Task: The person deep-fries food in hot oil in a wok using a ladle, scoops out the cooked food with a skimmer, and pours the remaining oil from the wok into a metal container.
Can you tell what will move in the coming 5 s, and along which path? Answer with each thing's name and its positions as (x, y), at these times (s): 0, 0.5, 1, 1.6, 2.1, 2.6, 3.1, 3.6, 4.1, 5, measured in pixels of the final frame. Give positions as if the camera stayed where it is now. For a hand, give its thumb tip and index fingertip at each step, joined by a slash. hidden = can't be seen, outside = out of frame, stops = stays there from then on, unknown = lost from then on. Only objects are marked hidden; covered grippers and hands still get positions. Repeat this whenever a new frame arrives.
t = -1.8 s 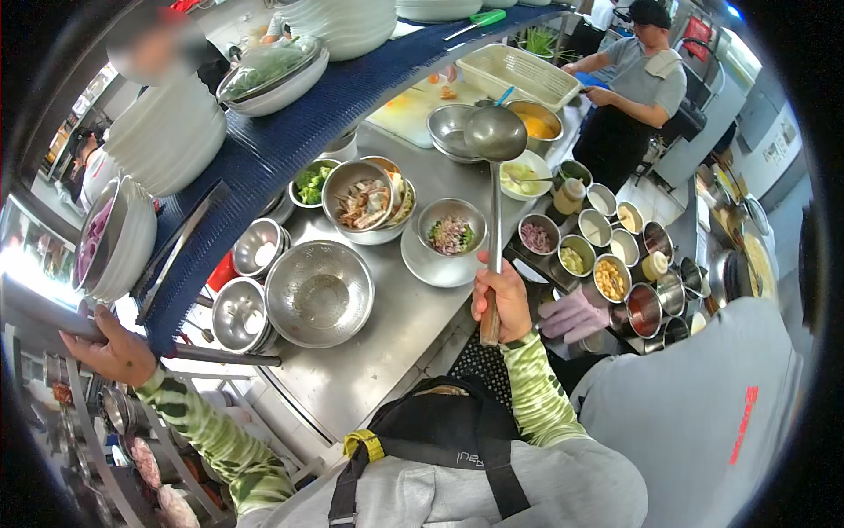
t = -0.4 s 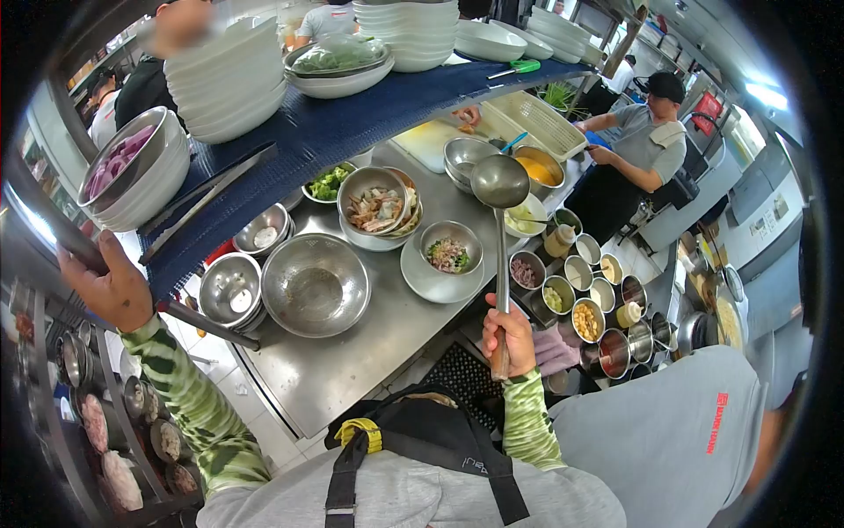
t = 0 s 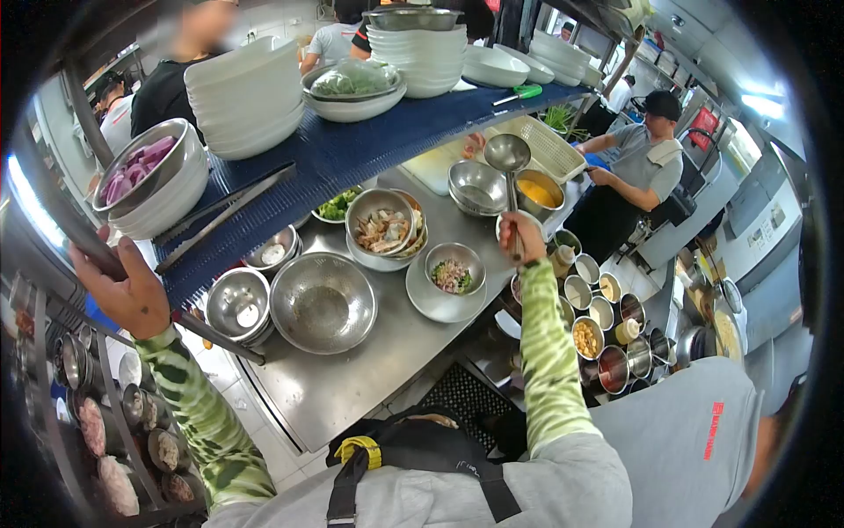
long steel ladle: (510, 182) (501, 160) (498, 164) (478, 267) (378, 506) outside hidden hidden hidden hidden
orange marinated meat pieces: hidden hidden hidden (476, 209) (374, 445) outside hidden hidden hidden hidden
left hand: (119, 237)/(80, 234) (119, 235)/(83, 234) (119, 236)/(83, 236) (125, 247)/(71, 242) (152, 277)/(83, 269) outside unknown
right hand: (506, 212)/(507, 221) (492, 173)/(495, 178) (490, 189)/(493, 183) (482, 338)/(474, 337) outside unknown

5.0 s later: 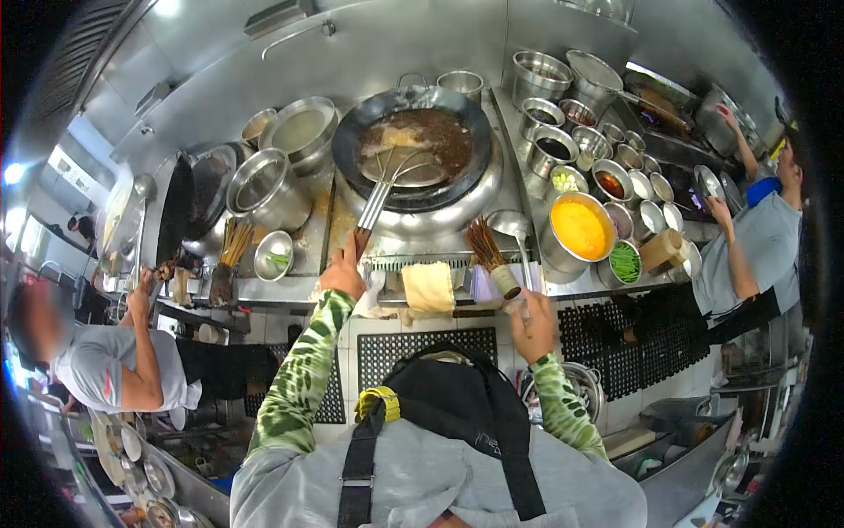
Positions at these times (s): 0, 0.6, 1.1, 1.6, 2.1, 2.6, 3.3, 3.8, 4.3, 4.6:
wooden-handled mesh skimmer: (382, 191) (342, 125) (388, 158) (380, 133) (390, 158) stops
bunch of green vegetable strips: (277, 260) (277, 260) (277, 260) (277, 260) (277, 260) (277, 260) (292, 256) (279, 268) (367, 141) hidden
left hand: (355, 275)/(346, 234) (334, 196)/(333, 182) (363, 196)/(369, 199) (358, 211)/(360, 203) (365, 187)/(381, 192) (269, 271)/(272, 276) (294, 257)/(288, 261) (281, 267)/(283, 271) (359, 156)/(351, 151) (277, 45)/(274, 43)
right hand: (517, 310)/(526, 290) (534, 332)/(541, 316) (525, 338)/(530, 325) (507, 343)/(511, 328) (480, 353)/(484, 340) (450, 352)/(459, 341) (477, 377)/(478, 373) (473, 364)/(475, 366) (464, 366)/(470, 368) (470, 392)/(470, 397)

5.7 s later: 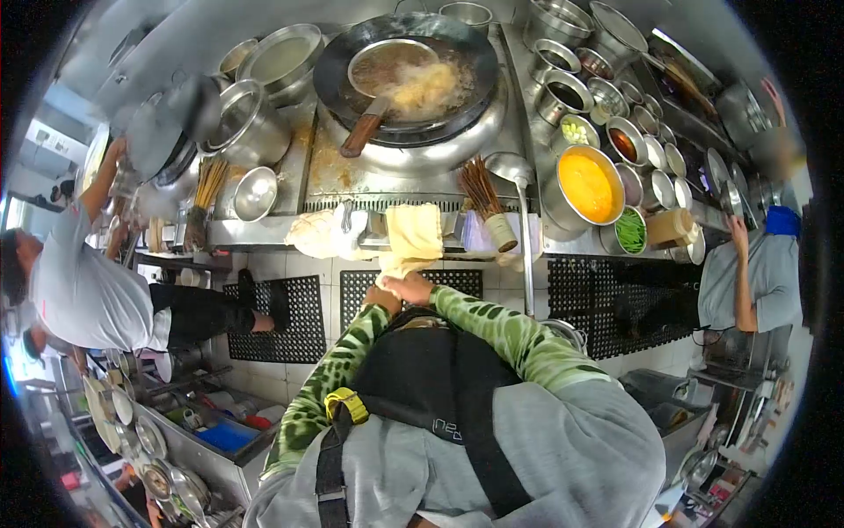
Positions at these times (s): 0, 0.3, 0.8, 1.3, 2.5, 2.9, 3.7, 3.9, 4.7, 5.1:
left hand: (399, 304)/(390, 299) (383, 307)/(379, 291) (366, 316)/(356, 301) (375, 309)/(374, 301) (360, 356)/(353, 353) stops
right hand: (384, 284)/(392, 291) (433, 281)/(441, 285) (394, 281)/(389, 279) (449, 267)/(447, 274) (478, 262)/(476, 261) stops

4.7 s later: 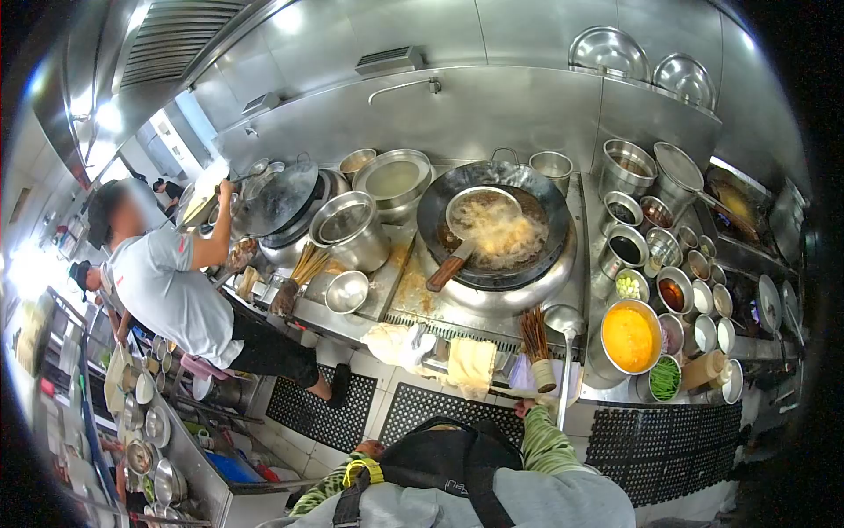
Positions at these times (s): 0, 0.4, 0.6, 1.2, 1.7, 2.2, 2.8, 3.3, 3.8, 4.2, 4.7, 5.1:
left hand: (386, 451)/(381, 448) (386, 451)/(382, 449) (387, 451)/(383, 449) (392, 449)/(390, 447) (444, 412)/(439, 391) (433, 412)/(429, 403) (417, 415)/(415, 409) (412, 417)/(412, 408) (418, 421)/(416, 413) (448, 393)/(449, 389) (485, 347)/(490, 340) (493, 344)/(491, 341)
right hand: (523, 391)/(520, 395) (521, 394)/(517, 396) (516, 394)/(514, 396) (501, 407)/(504, 404) (446, 392)/(436, 396) (482, 406)/(481, 411) (508, 454)/(511, 456) (470, 461)/(473, 463) (508, 485)/(513, 484) (526, 466)/(532, 470) (525, 471)/(524, 472) (526, 476)/(529, 477)

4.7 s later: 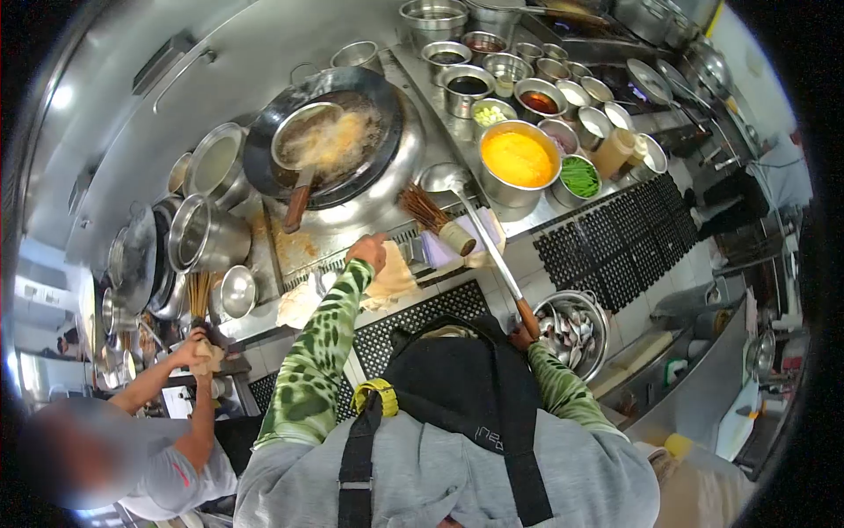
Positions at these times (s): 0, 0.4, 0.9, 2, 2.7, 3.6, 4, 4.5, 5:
left hand: (382, 249)/(384, 240) (387, 241)/(385, 240) (396, 281)/(389, 266) (271, 213)/(302, 210) (286, 220)/(308, 222) (397, 292)/(391, 275) (392, 278)/(385, 270) (285, 188)/(304, 190) (309, 197)/(311, 199)
right hand: (508, 331)/(509, 333) (513, 335)/(517, 334) (506, 331)/(512, 330) (501, 324)/(507, 320) (502, 324)/(507, 319) (506, 326)/(510, 321) (506, 324)/(510, 317) (504, 322)/(507, 315) (489, 330)/(492, 324)

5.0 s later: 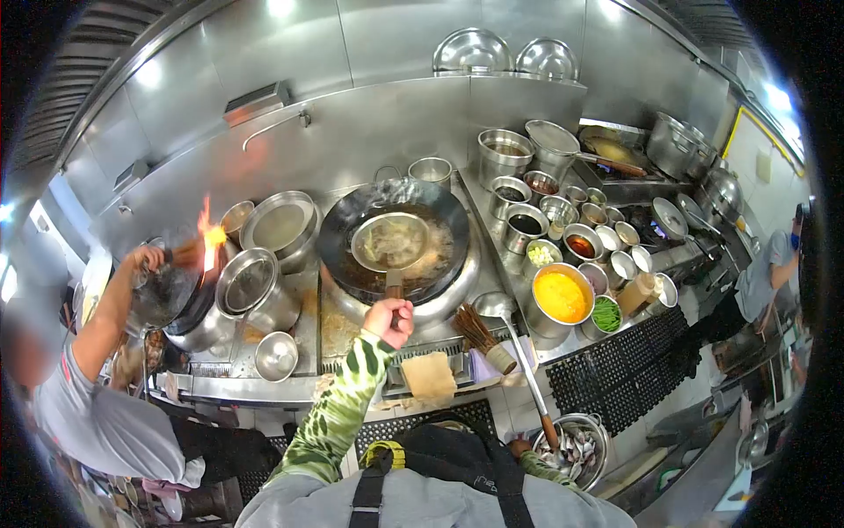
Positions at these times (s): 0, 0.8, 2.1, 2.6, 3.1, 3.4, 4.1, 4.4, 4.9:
long steel ladle: (520, 352) (520, 352) (520, 352) (520, 352) (515, 339) (515, 340) (517, 336) (482, 239) (445, 226)
wooden-handled mesh skimmer: (392, 259) (392, 265) (384, 267) (381, 268) (384, 269) (384, 270) (381, 271) (395, 269) (393, 277)
bunch of green vegetable strips: (386, 243) (388, 250) (386, 255) (378, 256) (381, 260) stops
left hand: (403, 300)/(404, 302) (404, 304)/(411, 305) (407, 306)/(410, 305) (406, 307)/(408, 307) (400, 301)/(401, 300) (399, 303)/(398, 300) (403, 307)/(403, 306) (405, 320)/(406, 318) (397, 344)/(400, 339)
right hand: (501, 443)/(503, 438) (490, 415)/(487, 413) (477, 416)/(472, 413) (483, 414)/(480, 411) (527, 392)/(527, 386) (526, 395)/(526, 389) (535, 396)/(537, 387) (514, 325)/(516, 300) (482, 285)/(479, 256)

